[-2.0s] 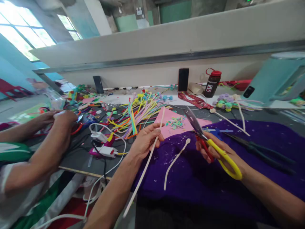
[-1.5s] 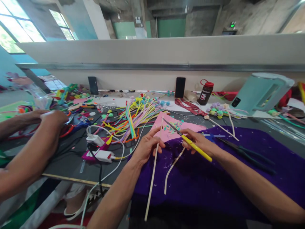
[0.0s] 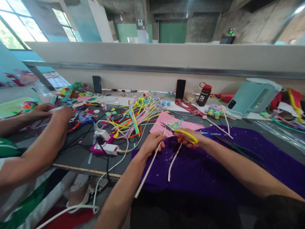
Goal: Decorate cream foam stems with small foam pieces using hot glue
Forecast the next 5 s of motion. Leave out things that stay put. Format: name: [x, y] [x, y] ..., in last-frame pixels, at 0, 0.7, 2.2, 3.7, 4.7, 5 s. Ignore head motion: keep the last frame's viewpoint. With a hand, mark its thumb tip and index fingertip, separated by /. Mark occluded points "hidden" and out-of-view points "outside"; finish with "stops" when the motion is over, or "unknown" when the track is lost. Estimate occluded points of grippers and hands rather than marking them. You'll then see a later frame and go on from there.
scissors with yellow and red handles: [179, 133] [178, 134] [179, 139] [180, 140] [178, 140] [181, 137]
plain cream foam stem: [151, 165] [151, 163] [149, 163] [150, 157] [155, 156] [156, 155]
left hand: [166, 136]/[167, 139] [166, 140]/[165, 145] [166, 135]/[167, 135] [166, 134]/[167, 135] [167, 141]/[165, 147] [167, 141]/[165, 145]
right hand: [174, 134]/[175, 136] [172, 135]/[174, 137] [173, 139]/[175, 142] [173, 142]/[174, 143] [175, 144]/[174, 143] [176, 141]/[177, 141]

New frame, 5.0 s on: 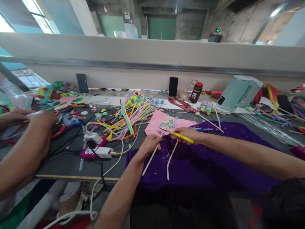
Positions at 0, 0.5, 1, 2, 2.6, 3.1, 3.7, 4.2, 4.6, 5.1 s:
scissors with yellow and red handles: [176, 135] [179, 139] [175, 139] [180, 134] [174, 140] [173, 138] [178, 133] [176, 140] [173, 139] [171, 139]
plain cream foam stem: [152, 155] [150, 154] [150, 154] [154, 155] [153, 154] [156, 151] [156, 150] [155, 149] [155, 149] [158, 147]
left hand: [163, 140]/[161, 144] [162, 133]/[163, 133] [164, 134]/[164, 135] [163, 134]/[163, 137] [163, 134]/[161, 139] [163, 139]/[162, 143] [162, 136]/[162, 140] [164, 134]/[163, 137] [163, 134]/[162, 139] [162, 140]/[161, 145]
right hand: [172, 138]/[173, 139] [173, 141]/[174, 140] [170, 141]/[170, 141] [174, 137]/[176, 139] [168, 143]/[169, 144] [168, 140]/[170, 141] [172, 136]/[173, 137] [170, 142]/[171, 142] [169, 142]/[170, 142] [169, 143]/[168, 143]

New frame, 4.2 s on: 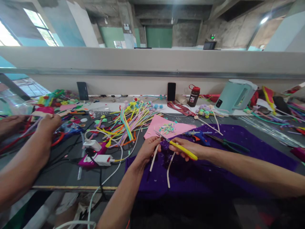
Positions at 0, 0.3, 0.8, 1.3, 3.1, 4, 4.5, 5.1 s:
scissors with yellow and red handles: [175, 144] [173, 144] [171, 144] [175, 139] [175, 141] [176, 147] [174, 147] [182, 140]
plain cream foam stem: [155, 155] [155, 155] [157, 153] [156, 153] [156, 150] [157, 149] [159, 150] [159, 141]
left hand: [163, 139]/[163, 142] [162, 140]/[161, 144] [161, 145]/[161, 150] [161, 141]/[160, 145] [161, 143]/[160, 148] [162, 140]/[160, 147] [163, 145]/[162, 153] [161, 141]/[161, 142]
right hand: [169, 148]/[170, 147] [168, 147]/[170, 148] [169, 148]/[168, 148] [171, 142]/[171, 143] [169, 144]/[172, 146] [171, 152]/[173, 151] [171, 152]/[171, 150] [177, 143]/[178, 144]

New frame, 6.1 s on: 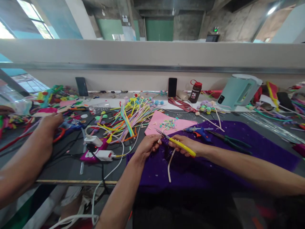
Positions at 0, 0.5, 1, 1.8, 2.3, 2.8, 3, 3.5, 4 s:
scissors with yellow and red handles: [175, 142] [173, 141] [182, 138] [174, 146] [187, 139] [223, 138] [227, 139] [228, 140] [224, 146]
cream foam stem with a bud tip: [170, 160] [170, 160] [170, 160] [170, 160] [170, 160] [170, 160] [170, 160] [172, 158] [166, 153]
left hand: [161, 136]/[162, 140] [163, 140]/[162, 144] [162, 138]/[162, 140] [161, 141]/[161, 144] [162, 139]/[162, 140] [158, 133]/[157, 134] [156, 131]/[155, 130] [180, 140]/[176, 143] [176, 136]/[175, 138]
right hand: [168, 144]/[171, 145] [165, 143]/[170, 145] [176, 140]/[178, 142] [169, 149]/[171, 147] [182, 142]/[181, 142] [221, 139]/[223, 132] [227, 141]/[227, 133] [229, 144]/[228, 134] [225, 148]/[224, 137]

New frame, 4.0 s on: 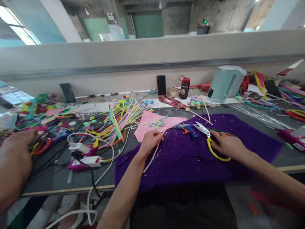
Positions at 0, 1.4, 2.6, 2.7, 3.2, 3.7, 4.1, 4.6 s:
cream foam stem with a bud tip: [154, 153] [161, 152] [140, 145] [139, 144] [135, 143] [141, 143] [146, 145] [149, 146]
left hand: [163, 135]/[163, 137] [158, 134]/[158, 136] [139, 123]/[140, 125] [141, 123]/[142, 125] [136, 123]/[137, 124] [144, 124]/[145, 126] [149, 126]/[150, 128] [153, 126]/[153, 128]
right hand: [212, 142]/[211, 131] [156, 139]/[159, 143] [158, 148]/[160, 153] [159, 137]/[160, 142] [154, 128]/[154, 128] [153, 126]/[151, 127] [154, 128]/[152, 127] [155, 126]/[153, 124]

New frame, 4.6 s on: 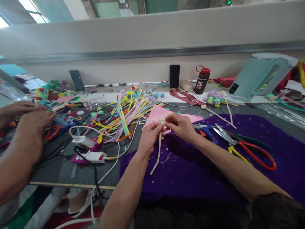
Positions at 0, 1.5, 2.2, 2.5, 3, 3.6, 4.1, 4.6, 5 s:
scissors with yellow and red handles: [238, 148] [238, 148] [236, 148] [237, 148] [256, 144] [287, 154] stops
blue hot glue gun: [206, 132] [206, 132] [206, 132] [206, 132] [206, 132] [206, 132] [202, 127] [207, 120] [218, 114]
left hand: [165, 125]/[164, 126] [164, 124]/[163, 127] [166, 125]/[166, 129] [167, 124]/[166, 128] [166, 124]/[165, 129] [166, 125]/[165, 128] [166, 125]/[165, 129] [168, 126]/[167, 130] [171, 129]/[168, 132]
right hand: [167, 124]/[166, 122] [185, 106]/[185, 110] [226, 136]/[229, 133] [226, 136]/[229, 132] [250, 132]/[259, 126] [218, 131]/[220, 132] [207, 131]/[211, 134] [212, 125]/[212, 125] [221, 118]/[222, 117]

